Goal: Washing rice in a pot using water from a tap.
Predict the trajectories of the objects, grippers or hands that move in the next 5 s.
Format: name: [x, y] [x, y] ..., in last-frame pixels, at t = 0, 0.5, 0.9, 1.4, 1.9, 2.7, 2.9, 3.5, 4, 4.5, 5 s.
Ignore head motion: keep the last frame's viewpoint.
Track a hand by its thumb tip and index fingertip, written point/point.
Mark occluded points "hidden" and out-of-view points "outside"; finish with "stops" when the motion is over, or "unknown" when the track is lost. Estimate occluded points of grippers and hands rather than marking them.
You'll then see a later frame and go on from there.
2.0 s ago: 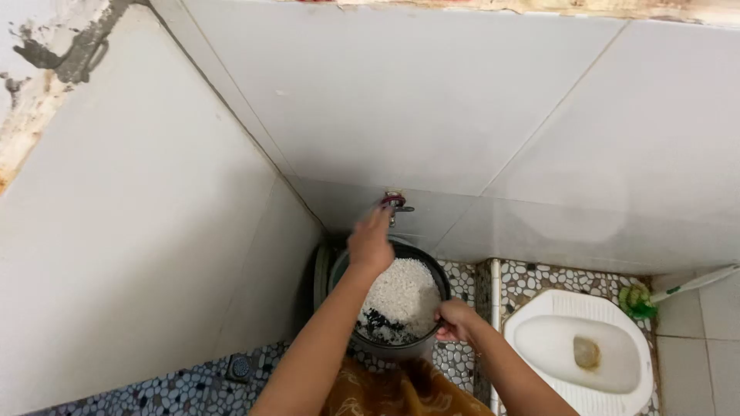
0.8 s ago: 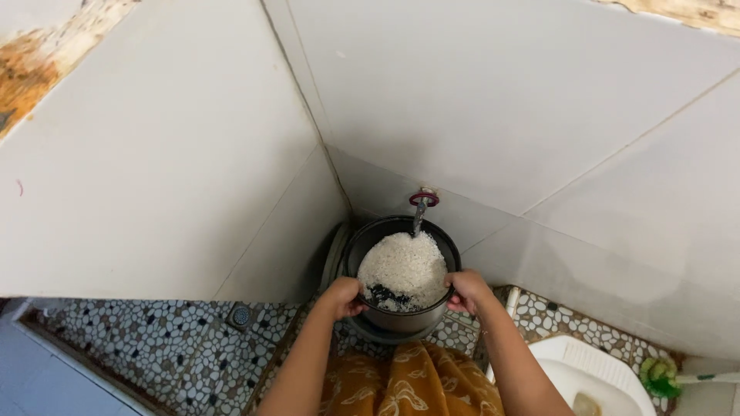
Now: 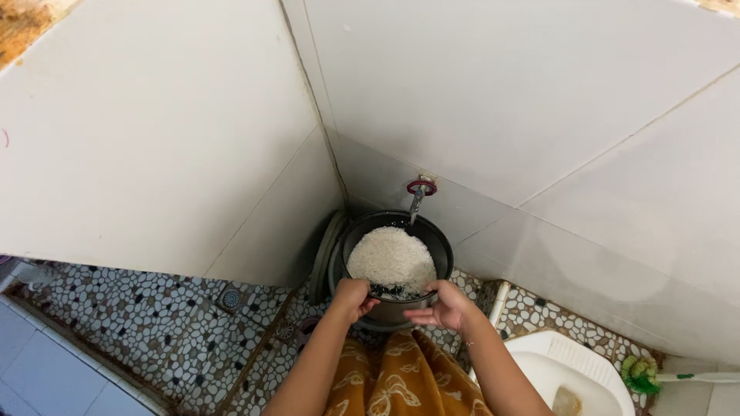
black pot of rice: [398, 262] [415, 283] [415, 281] [403, 281] [406, 272] [404, 278] [402, 279] [421, 273] [426, 270] [413, 272] [410, 275]
left hand: [367, 288]/[372, 288] [375, 302]/[378, 306] [378, 305]/[381, 312] [371, 309]/[375, 312] [373, 303]/[376, 304] [358, 294]/[352, 288] [353, 280]/[340, 275] [385, 272]/[362, 279] [387, 284]/[365, 279] [379, 279]/[351, 279] [375, 309]/[364, 294]
right hand: [425, 286]/[428, 290] [435, 312]/[430, 314] [436, 313]/[428, 315] [432, 309]/[426, 313] [434, 301]/[424, 304] [438, 304]/[435, 309] [431, 310]/[426, 311] [429, 317]/[427, 318] [444, 311]/[441, 313] [449, 300]/[448, 305] [452, 291]/[452, 294]

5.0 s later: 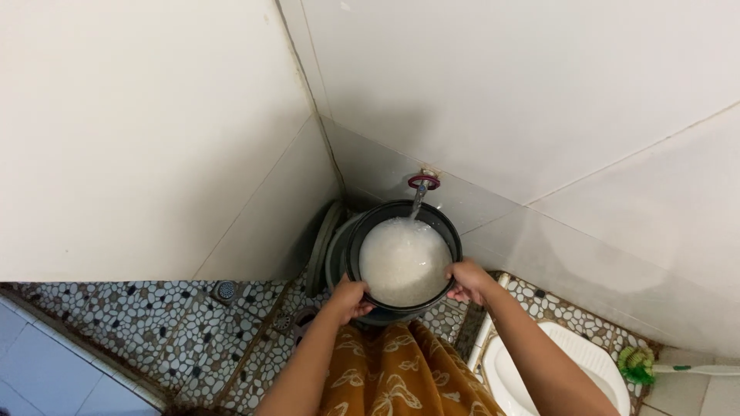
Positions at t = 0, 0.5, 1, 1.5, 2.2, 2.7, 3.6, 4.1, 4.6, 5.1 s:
black pot of rice: [405, 257] [400, 256] [405, 248] [411, 244] [411, 243] [411, 246] [417, 248] [422, 251] [421, 246] [433, 250]
left hand: [368, 289]/[357, 274] [364, 281]/[343, 260] [370, 278]/[357, 254] [372, 272]/[365, 254] [370, 272]/[356, 256] [370, 266]/[365, 244] [385, 279]/[389, 284] [391, 280]/[395, 286] [386, 273]/[357, 249] [393, 277]/[396, 281]
right hand: [446, 274]/[447, 277] [440, 272]/[438, 274] [446, 267]/[443, 265] [451, 267]/[448, 265] [455, 258]/[453, 256] [450, 271]/[448, 271] [460, 266]/[460, 265] [463, 267]/[464, 269] [452, 261]/[451, 277] [470, 280]/[459, 284]

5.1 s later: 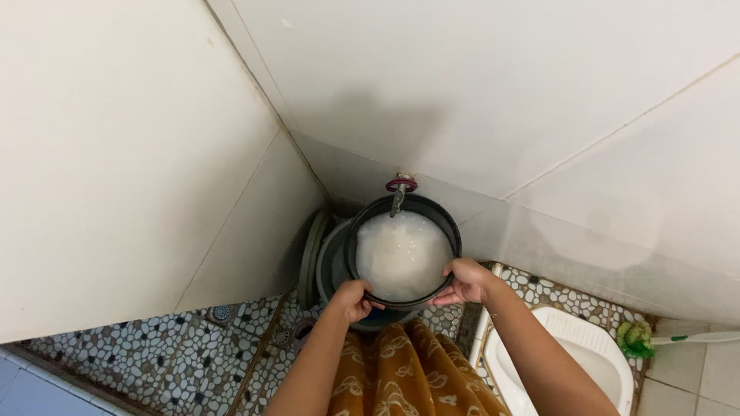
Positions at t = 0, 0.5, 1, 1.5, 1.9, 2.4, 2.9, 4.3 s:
black pot of rice: [402, 251] [391, 251] [384, 255] [389, 250] [394, 263] [402, 264] [403, 280] [402, 267]
left hand: [369, 285]/[374, 288] [364, 289]/[363, 287] [351, 291]/[347, 279] [364, 291]/[369, 293] [358, 294]/[342, 268] [359, 281]/[354, 273] [389, 234]/[399, 218] [376, 231]/[392, 224]
right hand: [442, 273]/[433, 278] [428, 275]/[421, 275] [422, 275]/[418, 281] [429, 267]/[428, 269] [430, 291]/[424, 289] [431, 297]/[425, 300] [431, 305]/[424, 310] [427, 298]/[423, 301]

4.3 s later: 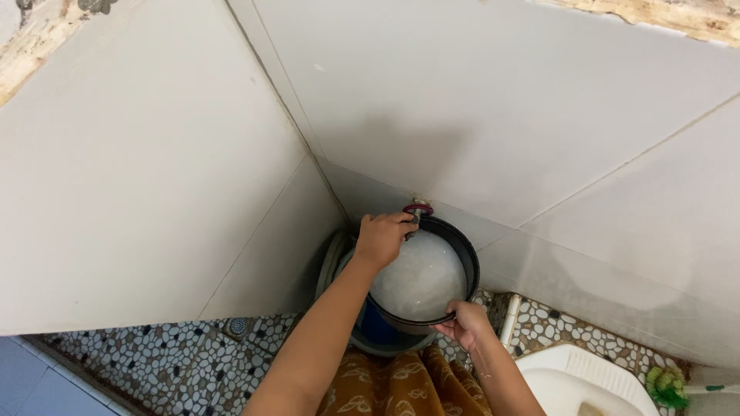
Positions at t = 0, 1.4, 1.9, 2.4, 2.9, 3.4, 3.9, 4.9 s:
black pot of rice: [422, 273] [368, 322] outside outside outside outside outside outside
metal tap handle: [414, 220] [430, 213] [430, 213] hidden hidden hidden hidden hidden
left hand: [396, 235]/[413, 229] [308, 323]/[289, 312] outside outside outside outside outside outside
right hand: [447, 306]/[442, 309] [417, 334]/[423, 314] [303, 383]/[308, 382] [164, 366]/[180, 350] [51, 379]/[60, 371] [28, 339]/[33, 337] outside/[8, 306] outside

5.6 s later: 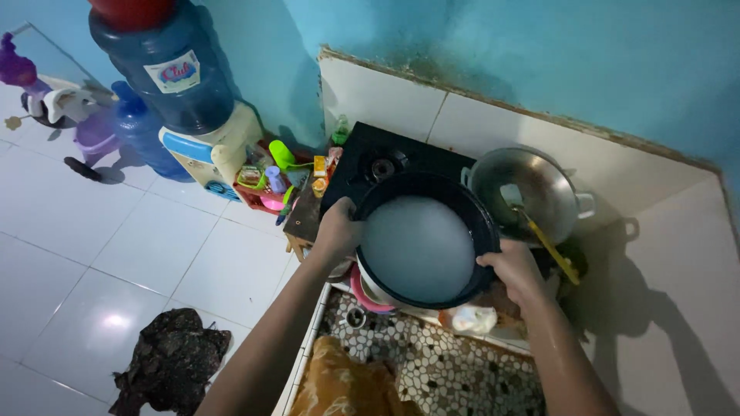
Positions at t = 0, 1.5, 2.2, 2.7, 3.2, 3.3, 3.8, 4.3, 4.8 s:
black pot of rice: [425, 242] [393, 186] [407, 155] stops
left hand: [363, 225]/[353, 212] [346, 183]/[339, 175] [378, 177]/[379, 191] [387, 177]/[396, 175] [385, 176]/[392, 186] [385, 168]/[395, 183] [382, 170]/[396, 177] [386, 173]/[394, 171] [381, 181]/[395, 181]
right hand: [479, 258]/[474, 249] [434, 187]/[433, 183] [424, 167]/[440, 179] [421, 169]/[434, 166] [403, 160]/[402, 167] [414, 159]/[415, 173] [429, 173]/[436, 190] [401, 161]/[394, 167] [414, 161]/[411, 186]

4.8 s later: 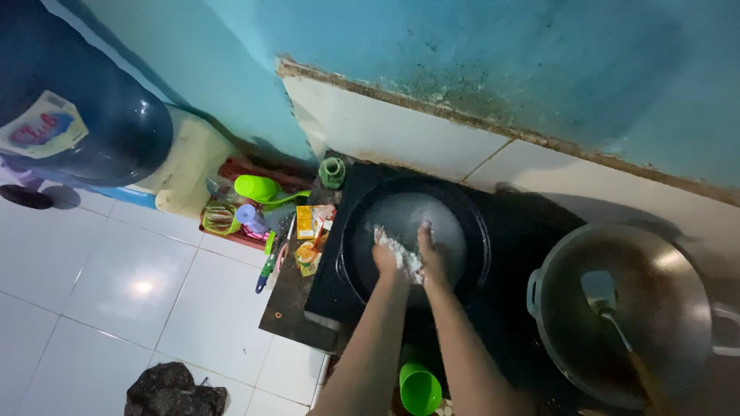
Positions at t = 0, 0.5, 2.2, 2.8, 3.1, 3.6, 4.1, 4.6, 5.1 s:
left hand: [379, 228]/[397, 228] [381, 243]/[391, 239] [386, 188]/[399, 192] [383, 186]/[392, 182] [382, 194]/[398, 207] [374, 211]/[382, 199] [399, 192]/[393, 192] [382, 183]/[393, 181] [378, 178]/[394, 194]
right hand: [422, 225]/[417, 252] [437, 222]/[450, 242] [436, 208]/[454, 228] [401, 199]/[396, 186] [425, 191]/[415, 210] [439, 192]/[448, 193] [418, 155]/[406, 152] [419, 178]/[426, 192] [435, 185]/[441, 185]

